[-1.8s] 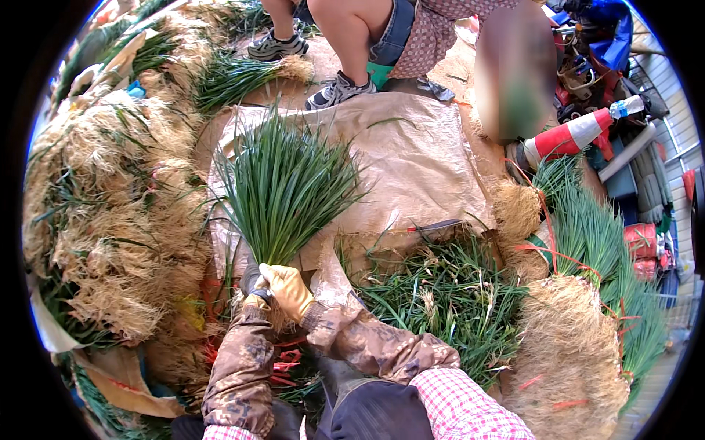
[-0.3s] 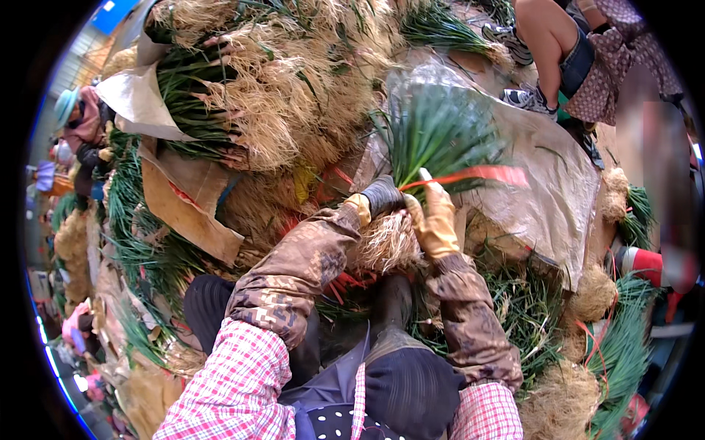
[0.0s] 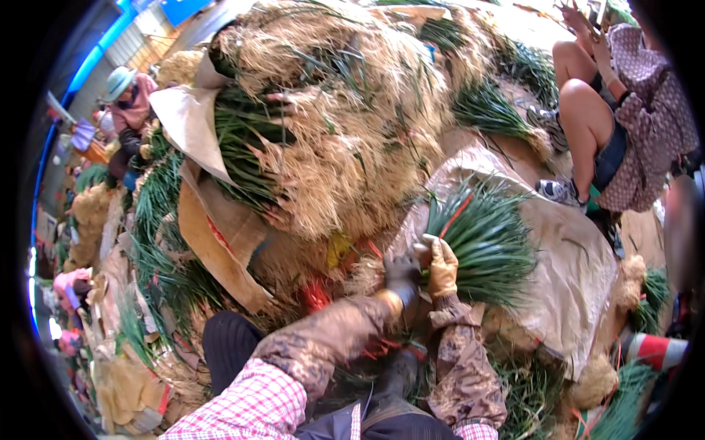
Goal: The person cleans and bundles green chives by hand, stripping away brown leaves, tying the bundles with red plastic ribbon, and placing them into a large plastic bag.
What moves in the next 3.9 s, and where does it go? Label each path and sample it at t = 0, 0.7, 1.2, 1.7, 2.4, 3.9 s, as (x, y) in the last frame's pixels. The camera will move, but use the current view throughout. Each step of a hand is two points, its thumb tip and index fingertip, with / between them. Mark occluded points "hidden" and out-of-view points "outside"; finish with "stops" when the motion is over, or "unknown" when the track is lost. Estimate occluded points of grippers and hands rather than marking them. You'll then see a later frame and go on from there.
green chive bundle: (452, 247) (444, 254) (448, 252) (444, 246) (389, 311) (389, 311)
red plastic ribbon: (454, 218) (442, 261) (439, 303) (451, 277) (354, 378) (354, 378)
woven sack with blue print: hidden (126, 388) (126, 388) (126, 388) (128, 407) hidden
left hand: (420, 276)/(417, 261) (412, 271)/(415, 255) (413, 281)/(414, 264) (406, 279)/(400, 253) (157, 394)/(160, 394) unknown
right hand: (439, 243)/(428, 239) (439, 284)/(429, 282) (460, 308)/(458, 296) (472, 360)/(469, 352) (351, 303)/(346, 292) (435, 355)/(432, 320)

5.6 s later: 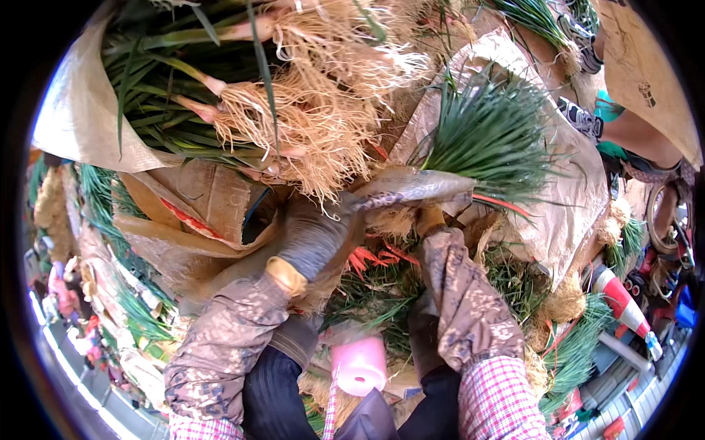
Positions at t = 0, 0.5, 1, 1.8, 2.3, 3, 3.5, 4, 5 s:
green chive bundle: (468, 159) (480, 230) (529, 388) (584, 407) (663, 351) (672, 328) (656, 318) (663, 332) (638, 336)
red plastic ribbon: (496, 202) (487, 230) (523, 364) (555, 411) (629, 382) (650, 342) (636, 330) (645, 345) (627, 371)
woven sack with blue print: (374, 203) (207, 322) hidden hidden hidden hidden (682, 311) (682, 272) (627, 197)
left hand: (333, 232)/(335, 202) (112, 350)/(97, 319) unknown
right hand: (417, 193)/(411, 192) (461, 262)/(447, 250) (503, 405)/(488, 400) (553, 429)/(544, 419) (642, 378)/(631, 366) (654, 337)/(651, 332) (639, 332)/(632, 324) (646, 342)/(643, 330) (618, 349)/(608, 343)

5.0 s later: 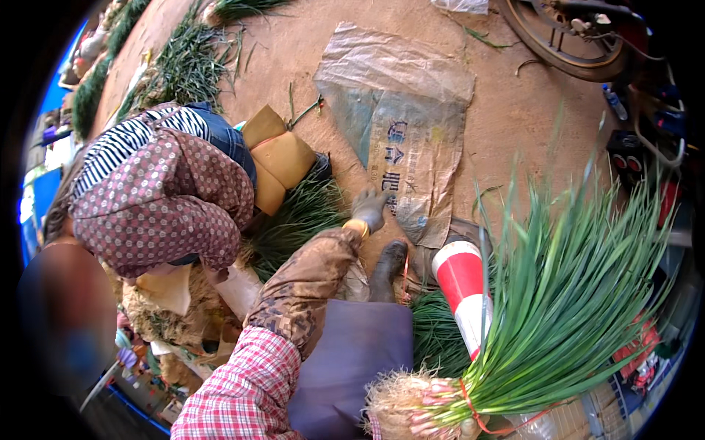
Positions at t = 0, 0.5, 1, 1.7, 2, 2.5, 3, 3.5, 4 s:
green chive bundle: (529, 346) (497, 324) (498, 332) (561, 351) (530, 338) (460, 207) (435, 210) (433, 221) (433, 221)
red plastic ribbon: (481, 423) (431, 391) (432, 393) (487, 405) (480, 390) (454, 231) (436, 225) stops
woven sack with blue print: (402, 126) (394, 131) (398, 112) (419, 144) (414, 161) (387, 148) stops
green chive bundle: (275, 251) (275, 251) (275, 251) (275, 251) (275, 251) (275, 251) (275, 251) (275, 251) (282, 276)
left hand: (378, 214)/(388, 197) (449, 192)/(455, 180) (443, 158)/(434, 160) (471, 222)/(471, 221) (470, 265)/(478, 245) (413, 274)/(417, 260) (353, 290)/(355, 275) (262, 287)/(258, 283) (258, 257)/(264, 255)
right hand: (465, 375)/(449, 364) (458, 357)/(444, 351) (458, 357)/(443, 349) (464, 355)/(452, 344) (462, 359)/(452, 347) (444, 234)/(442, 228) (421, 232)/(420, 236) (291, 293)/(295, 283) (267, 246)/(262, 230)

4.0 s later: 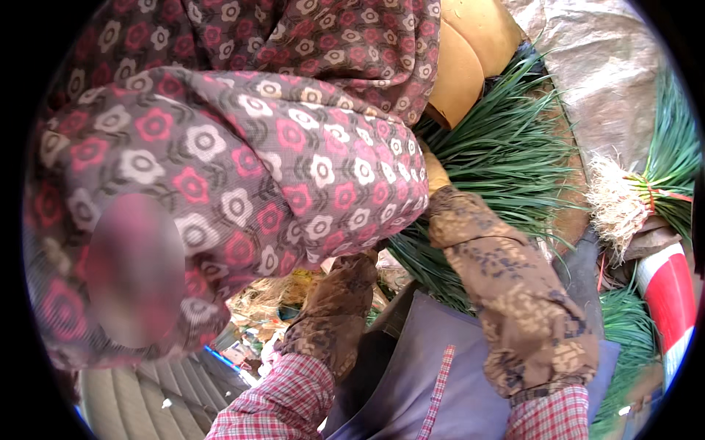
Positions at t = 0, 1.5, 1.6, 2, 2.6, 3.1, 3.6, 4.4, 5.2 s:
green chive bundle: (479, 154) hidden (658, 112) (636, 80) (631, 67) (631, 67) (631, 67) (631, 67) hidden
green chive bundle: (441, 247) hidden (686, 171) (659, 143) (647, 130) (665, 144) (665, 144) hidden hidden
left hand: (372, 201)/(380, 198) (671, 202)/(672, 191) (657, 194)/(645, 175) (649, 227)/(630, 211) (604, 159)/(582, 142) (528, 281)/(517, 263) (414, 369)/(417, 358) (457, 396)/(466, 390) (443, 398)/(452, 394)

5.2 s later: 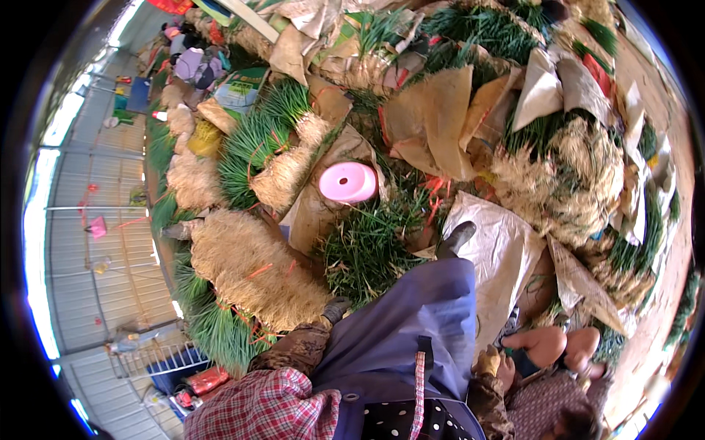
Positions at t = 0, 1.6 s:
left hand: (349, 304)/(348, 305) (372, 114)/(375, 116)
right hand: (480, 352)/(485, 346) (435, 170)/(445, 174)

